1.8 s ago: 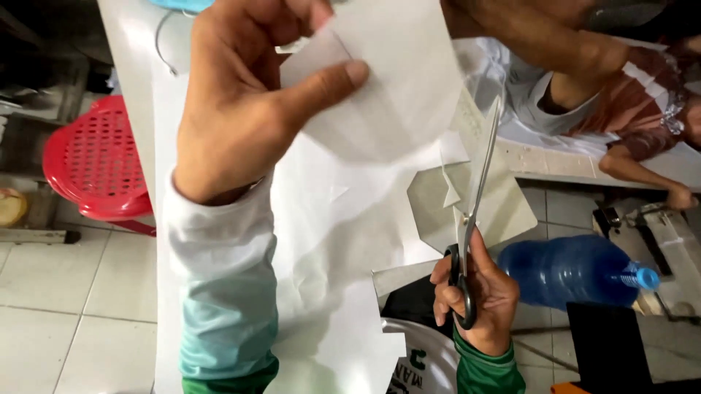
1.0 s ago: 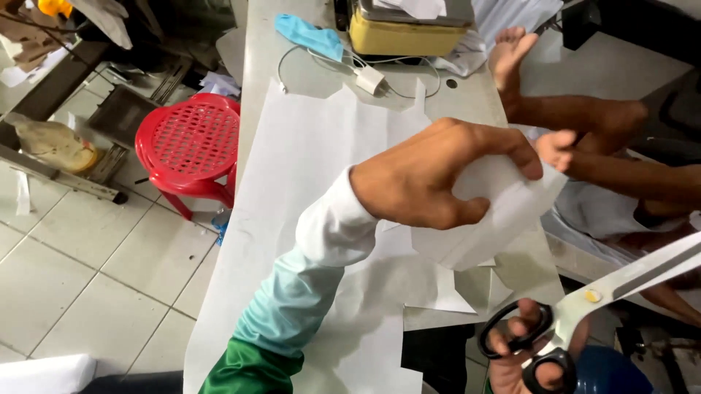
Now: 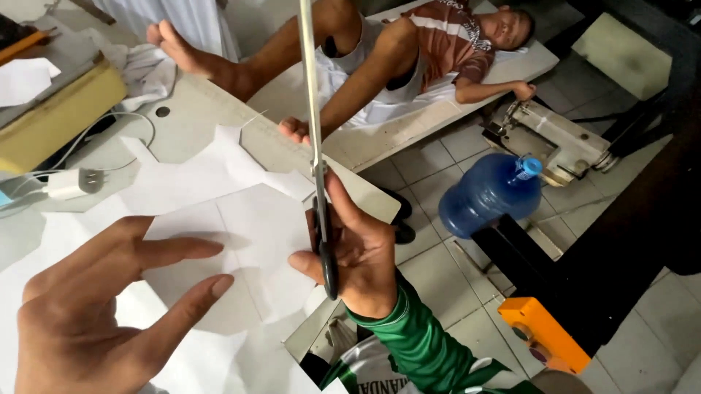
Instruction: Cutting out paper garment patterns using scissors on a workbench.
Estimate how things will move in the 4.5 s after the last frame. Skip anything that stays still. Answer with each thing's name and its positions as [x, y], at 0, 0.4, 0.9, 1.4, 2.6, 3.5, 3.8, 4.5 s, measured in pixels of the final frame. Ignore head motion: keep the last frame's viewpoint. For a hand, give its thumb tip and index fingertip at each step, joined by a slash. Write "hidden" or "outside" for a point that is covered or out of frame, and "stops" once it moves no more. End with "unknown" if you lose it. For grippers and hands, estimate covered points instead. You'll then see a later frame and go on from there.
black-handled scissors: [319, 175] [348, 141] [398, 155] [361, 178] [371, 179] [390, 175] [382, 195] [350, 281]
white paper pattern piece: [232, 257] [238, 201] [253, 225] [266, 279] [181, 200] outside outside outside
left hand: [228, 276]/[210, 249] [237, 263]/[216, 222] [238, 264]/[258, 238] [245, 264]/[250, 266] [191, 218]/[171, 210] outside [263, 132]/[207, 99] [62, 246]/outside
right hand: [293, 262]/[330, 176] [311, 211]/[364, 130] [379, 189]/[400, 154] [358, 222]/[372, 177] [361, 225]/[380, 181] [373, 218]/[396, 180] [369, 235]/[393, 187] [373, 274]/[353, 299]

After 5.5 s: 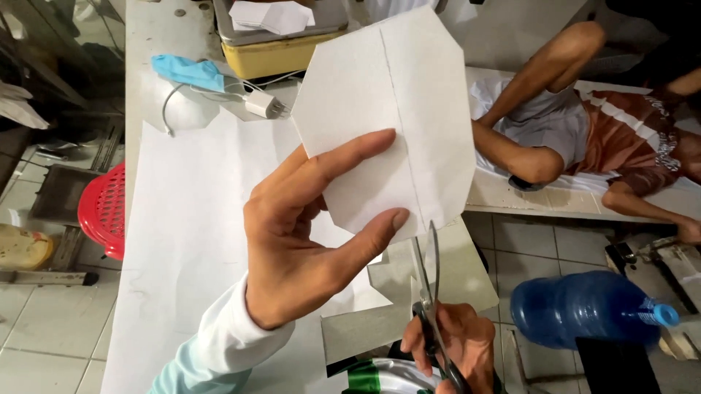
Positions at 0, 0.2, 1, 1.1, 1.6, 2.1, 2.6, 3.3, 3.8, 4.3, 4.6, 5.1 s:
black-handled scissors: [427, 304] [438, 300] [443, 304] [442, 301] [444, 302] [446, 303] [447, 302] [441, 303] [440, 301] [444, 306] [441, 304] [436, 299]
white paper pattern piece: [386, 126] [392, 131] [401, 139] [403, 139] [406, 144] [407, 146] [407, 147] [406, 152] stops
left hand: [403, 212]/[376, 143] [410, 222]/[382, 149] [420, 228]/[396, 165] [420, 230]/[397, 167] [416, 228]/[404, 171] [415, 228]/[402, 173] [413, 228]/[403, 172] [415, 229]/[403, 177] [415, 228]/[403, 179] [417, 228]/[408, 184] [415, 224]/[407, 186] [412, 222]/[404, 181]
right hand: [443, 323]/[427, 323] [453, 334]/[436, 306] [448, 364]/[446, 304] [448, 359]/[442, 308] [456, 303]/[436, 338] [460, 313]/[458, 337] [460, 311]/[463, 331] [436, 383]/[446, 309] [435, 385]/[450, 307] [456, 318]/[447, 353] [451, 321]/[439, 347] [431, 377]/[448, 305]

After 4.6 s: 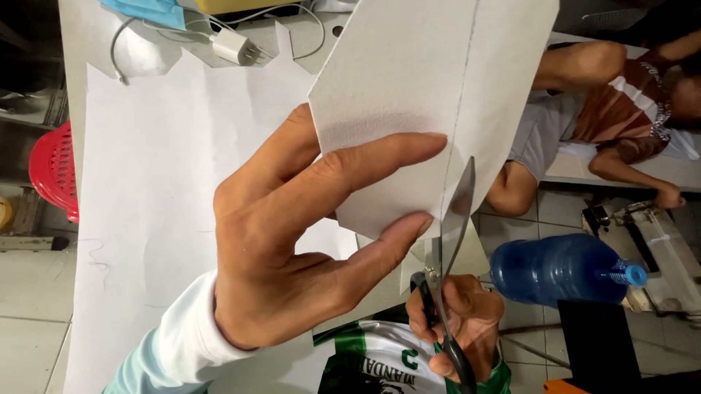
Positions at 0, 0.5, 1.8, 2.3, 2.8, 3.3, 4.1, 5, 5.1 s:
black-handled scissors: [436, 277] [433, 275] [431, 271] [426, 270] [424, 269] [436, 266] [426, 263] [431, 254] [429, 255]
white paper pattern piece: [427, 107] [423, 105] [432, 103] [436, 101] [436, 101] [454, 117] [450, 114] [448, 126] [450, 131]
left hand: [426, 198]/[422, 149] [422, 195]/[418, 142] [430, 202]/[422, 136] [431, 201]/[425, 140] [439, 206]/[428, 138] [448, 221]/[444, 152] [448, 220]/[440, 152] [456, 232]/[451, 157] [457, 235]/[452, 162]
right hand: [446, 295]/[432, 321] [425, 355]/[446, 282] [442, 283]/[419, 327] [439, 283]/[413, 327] [438, 281]/[409, 324] [427, 349]/[442, 274] [437, 274]/[410, 318] [440, 264]/[410, 306] [439, 258]/[408, 306]

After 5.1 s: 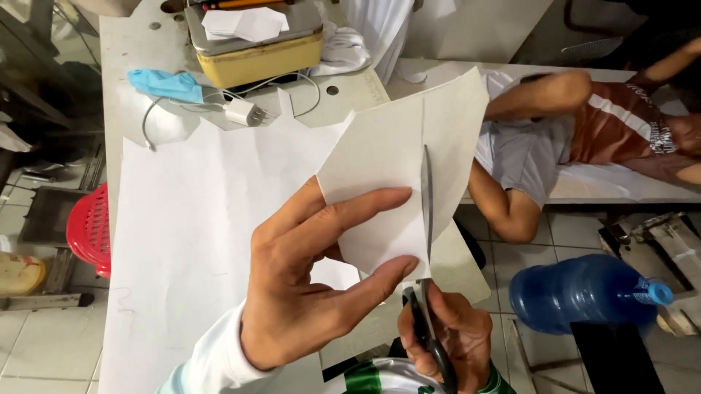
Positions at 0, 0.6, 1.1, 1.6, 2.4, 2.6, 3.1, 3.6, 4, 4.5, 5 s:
black-handled scissors: [423, 282] [393, 287] [406, 311] [415, 307] [418, 301] [419, 300] [417, 304] [422, 301] stops
white paper pattern piece: [396, 175] [348, 205] [356, 237] [366, 236] [352, 237] [354, 236] [366, 239] [361, 242] stops
left hand: [415, 256]/[397, 198] [348, 192]/[335, 137] [363, 221]/[345, 154] [367, 216]/[337, 154] [365, 221]/[341, 161] [366, 222]/[341, 162] [375, 229]/[346, 169] [376, 235]/[348, 168] [376, 234]/[351, 169] stops
right hand: [433, 284]/[407, 333] [406, 305]/[371, 329] [415, 310]/[367, 352] [425, 313]/[390, 346] [428, 310]/[402, 349] [429, 310]/[405, 353] [428, 315]/[407, 359] [433, 319]/[413, 361] stops

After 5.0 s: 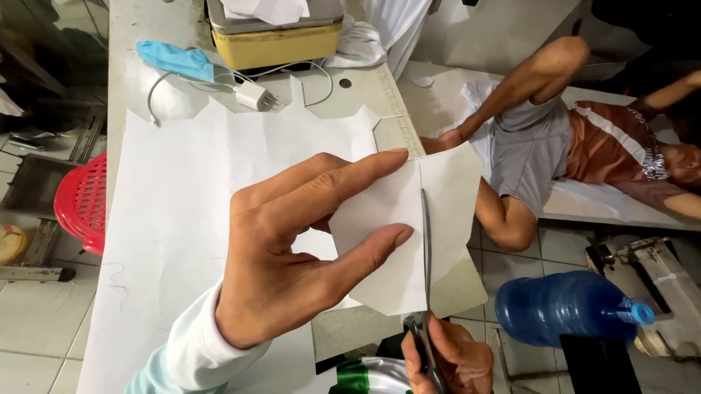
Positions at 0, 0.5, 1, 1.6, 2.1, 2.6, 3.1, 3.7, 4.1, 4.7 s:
black-handled scissors: [425, 302] [427, 302] [427, 299] [427, 299] [407, 282] [444, 224] [412, 197] [399, 204] [405, 243] [405, 243]
white paper pattern piece: [392, 232] [395, 236] [398, 239] [396, 240] [358, 228] [355, 206] [369, 226] [327, 183] [406, 237] [394, 252]
white paper half piece: hidden hidden hidden hidden hidden [389, 256] [389, 256] [349, 215] [439, 254] [384, 254]
left hand: [410, 227]/[397, 157] [412, 229]/[396, 156] [417, 238]/[403, 166] [416, 238]/[405, 166] [388, 224]/[374, 168] [367, 215]/[372, 189] [374, 240]/[361, 221] [345, 184]/[336, 176] [420, 209]/[416, 207] [420, 204]/[423, 210]
right hand: [435, 322]/[412, 361] [434, 321]/[407, 362] [436, 317]/[408, 362] [435, 320]/[418, 367] [423, 301]/[404, 354] [448, 270]/[445, 227] [421, 246]/[415, 205] [407, 247]/[401, 229] [430, 247]/[441, 184] [415, 240]/[444, 198]

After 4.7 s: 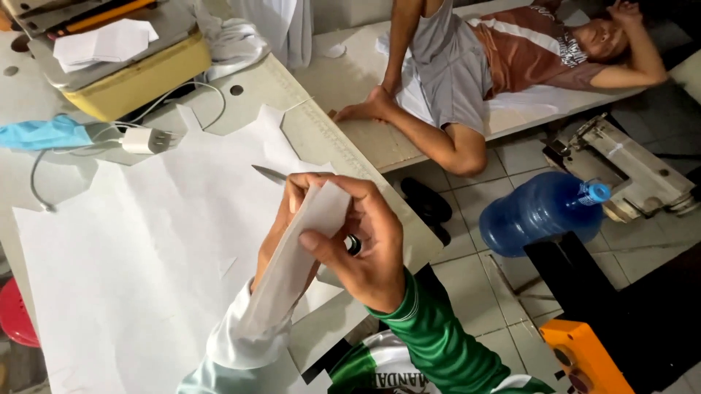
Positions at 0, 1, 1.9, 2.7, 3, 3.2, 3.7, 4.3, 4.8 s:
white paper pattern piece: [296, 254] [356, 210] [357, 205] [351, 201] [353, 202] [349, 200] stops
white paper half piece: [300, 254] [349, 213] [365, 202] [353, 201] stops
left hand: [303, 198]/[317, 199] [283, 187]/[303, 187] [304, 214]/[308, 179] [293, 201]/[298, 177] [297, 202]/[301, 180] [292, 200]/[297, 178] [290, 203]/[293, 172] [300, 237]/[301, 205] [306, 241]/[302, 217]
right hand: [305, 236]/[325, 181] [399, 201]/[395, 180] [380, 201]/[400, 176] [388, 206]/[403, 174] [400, 194]/[407, 171] [397, 191]/[403, 171] [391, 186]/[399, 165] [397, 182]/[399, 161] [405, 190]/[400, 184]

